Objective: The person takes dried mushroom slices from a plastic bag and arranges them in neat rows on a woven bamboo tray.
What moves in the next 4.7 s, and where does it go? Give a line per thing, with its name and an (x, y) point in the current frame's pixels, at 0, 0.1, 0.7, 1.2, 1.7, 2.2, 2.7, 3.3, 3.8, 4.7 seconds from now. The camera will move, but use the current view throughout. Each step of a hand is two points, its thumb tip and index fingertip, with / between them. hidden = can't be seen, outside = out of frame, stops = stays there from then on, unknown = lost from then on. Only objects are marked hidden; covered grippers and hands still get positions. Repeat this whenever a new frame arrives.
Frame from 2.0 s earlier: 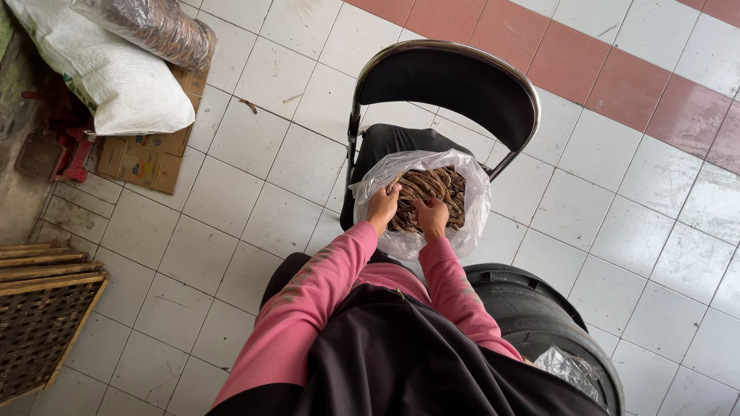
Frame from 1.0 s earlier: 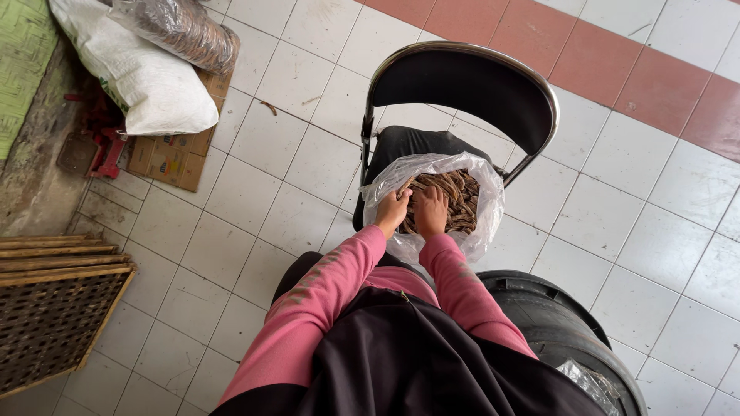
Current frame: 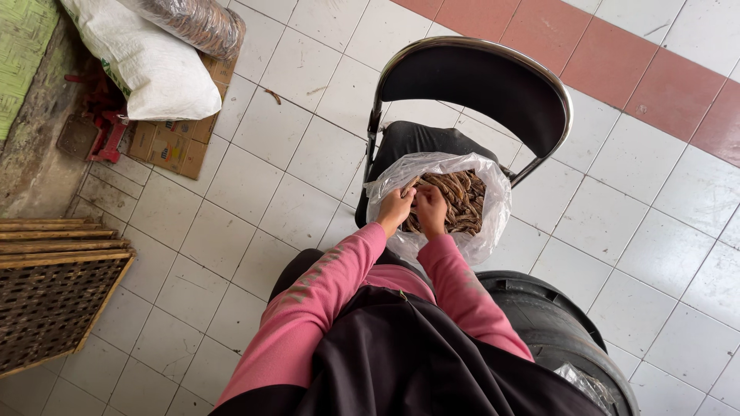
clear plastic bag of dried slices: (439, 207) (438, 208) (438, 209) (441, 217) (447, 239) (442, 230) (434, 242) (452, 215) stops
left hand: (414, 189)/(411, 193) (412, 194)/(408, 196) (402, 195)/(376, 161) (383, 229)/(378, 209) (395, 269)/(395, 236) (391, 246)/(386, 214) (389, 247)/(382, 217) (434, 305)/(446, 262) outside outside
right hand: (419, 191)/(419, 185) (428, 191)/(425, 179) (426, 200)/(428, 202) (412, 217)/(421, 216) (398, 209)/(413, 192) (413, 202)/(428, 191) (426, 204)/(435, 194) outside outside outside

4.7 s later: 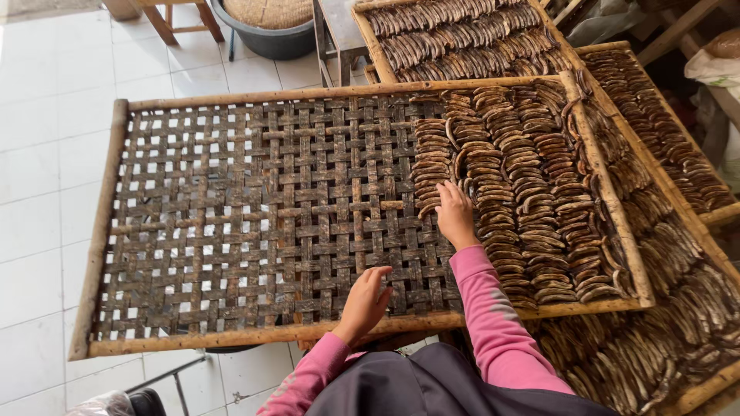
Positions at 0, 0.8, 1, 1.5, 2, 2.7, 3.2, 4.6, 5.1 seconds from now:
handful of dried brown slices: (428, 202) (428, 202) (427, 193) (425, 198) (385, 220) (377, 230) stops
left hand: (389, 289)/(388, 269) (377, 236)/(378, 218) (378, 234)/(380, 218) (385, 231)/(384, 215) (375, 190)/(380, 184) (365, 192)/(368, 194) (363, 192)/(364, 198) (362, 192)/(365, 192) (365, 193)/(369, 193)
right hand: (437, 206)/(439, 186) (428, 189)/(429, 169) (427, 185)/(429, 168) (428, 182)/(424, 175) (382, 194)/(377, 189) (376, 194)/(373, 189) (418, 156)/(416, 141) (395, 159)/(394, 148) (424, 152)/(423, 143)

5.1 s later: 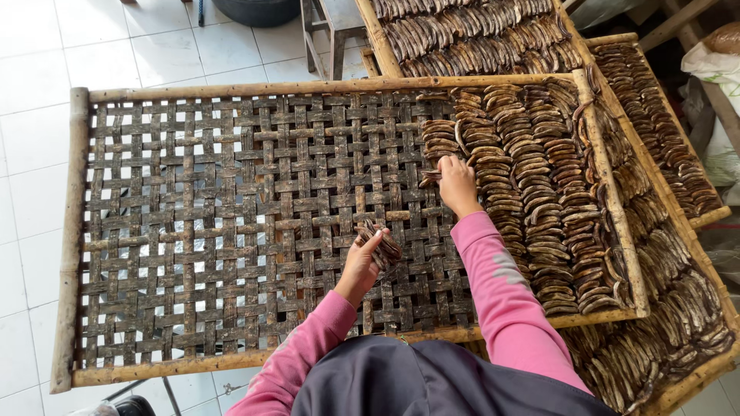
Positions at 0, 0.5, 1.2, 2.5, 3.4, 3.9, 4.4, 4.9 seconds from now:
clear plastic bag of dried slices: (95, 410) (95, 410) (95, 410) (95, 410) (95, 410) (95, 410) outside outside
handful of dried brown slices: (380, 245) (366, 255) outside outside outside outside hidden hidden
left hand: (380, 231)/(383, 229) (359, 245)/(363, 239) outside outside outside outside outside outside
right hand: (441, 178)/(441, 168) (392, 236)/(386, 234) outside outside outside outside outside outside

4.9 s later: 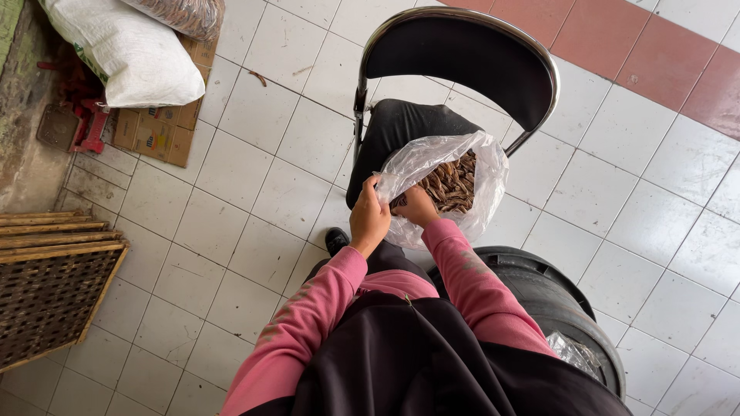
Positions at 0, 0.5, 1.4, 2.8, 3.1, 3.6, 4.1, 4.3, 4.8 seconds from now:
clear plastic bag of dried slices: (442, 187) (447, 190) (460, 197) stops
left hand: (384, 199)/(377, 178) (388, 204)/(380, 181) (499, 352)/(514, 324) outside outside outside outside outside outside
right hand: (396, 211)/(397, 189) (406, 186)/(411, 175) (477, 334)/(479, 328) outside outside outside outside outside outside

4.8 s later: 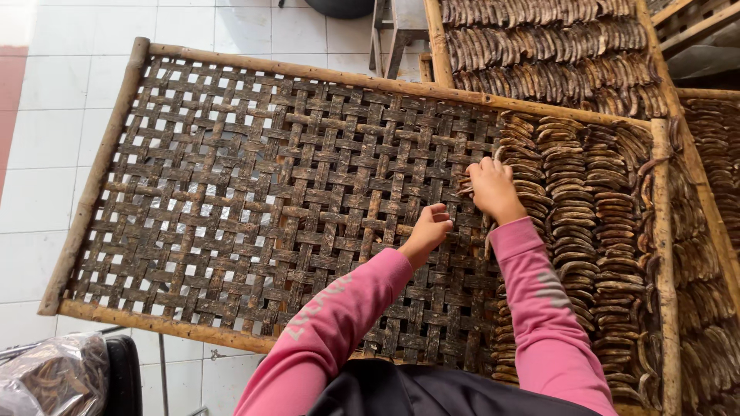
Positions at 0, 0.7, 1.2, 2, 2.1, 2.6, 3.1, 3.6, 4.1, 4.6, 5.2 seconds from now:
handful of dried brown slices: (471, 183) (510, 229) (531, 255) (535, 251) (513, 248) (510, 238) (496, 237) (412, 274) outside outside outside
small bunch of dried brown slices: hidden (500, 159) (495, 147) (508, 181) (513, 187) (515, 213) (484, 224) (319, 325) outside outside hidden
left hand: (449, 223)/(442, 208) (475, 165)/(461, 150) (490, 157)/(486, 138) (499, 190)/(501, 159) (500, 192)/(503, 163) (511, 224)/(507, 193) (486, 230)/(476, 212) (315, 305)/(319, 295) outside outside outside
right hand: (482, 186)/(474, 174) (503, 225)/(509, 217) (527, 244)/(532, 238) (529, 241)/(536, 235) (505, 239)/(518, 237) (500, 242)/(518, 233) (487, 250)/(510, 237) (399, 286)/(408, 272) outside outside outside

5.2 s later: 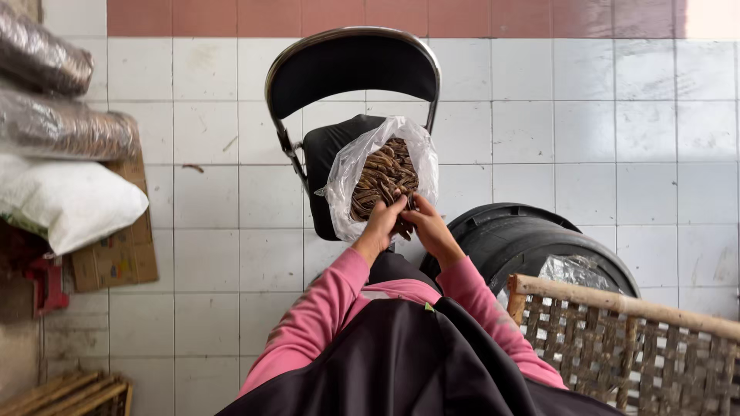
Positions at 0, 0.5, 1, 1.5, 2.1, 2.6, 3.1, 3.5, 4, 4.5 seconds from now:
clear plastic bag of dried slices: (383, 177) (383, 177) (397, 177) (393, 173) (397, 166) (397, 169) (405, 162) (399, 162) (397, 163) (393, 158)
handful of dried brown slices: (400, 206) (389, 185) (384, 176) hidden hidden hidden hidden hidden hidden hidden
left hand: (403, 196)/(405, 196) (369, 170)/(369, 176) (410, 242)/(409, 216) (411, 230)/(410, 212) (358, 194)/(324, 166) (349, 184)/(328, 163) (358, 180)/(338, 159) (352, 182)/(331, 159) stops
right hand: (407, 213)/(403, 195) (382, 172)/(374, 171) (378, 190)/(375, 166) (379, 192)/(378, 187) (363, 183)/(365, 163) (378, 176)/(376, 166) (362, 166)/(363, 158) (365, 190)/(358, 179) (367, 183)/(367, 165) (380, 167)/(379, 162)

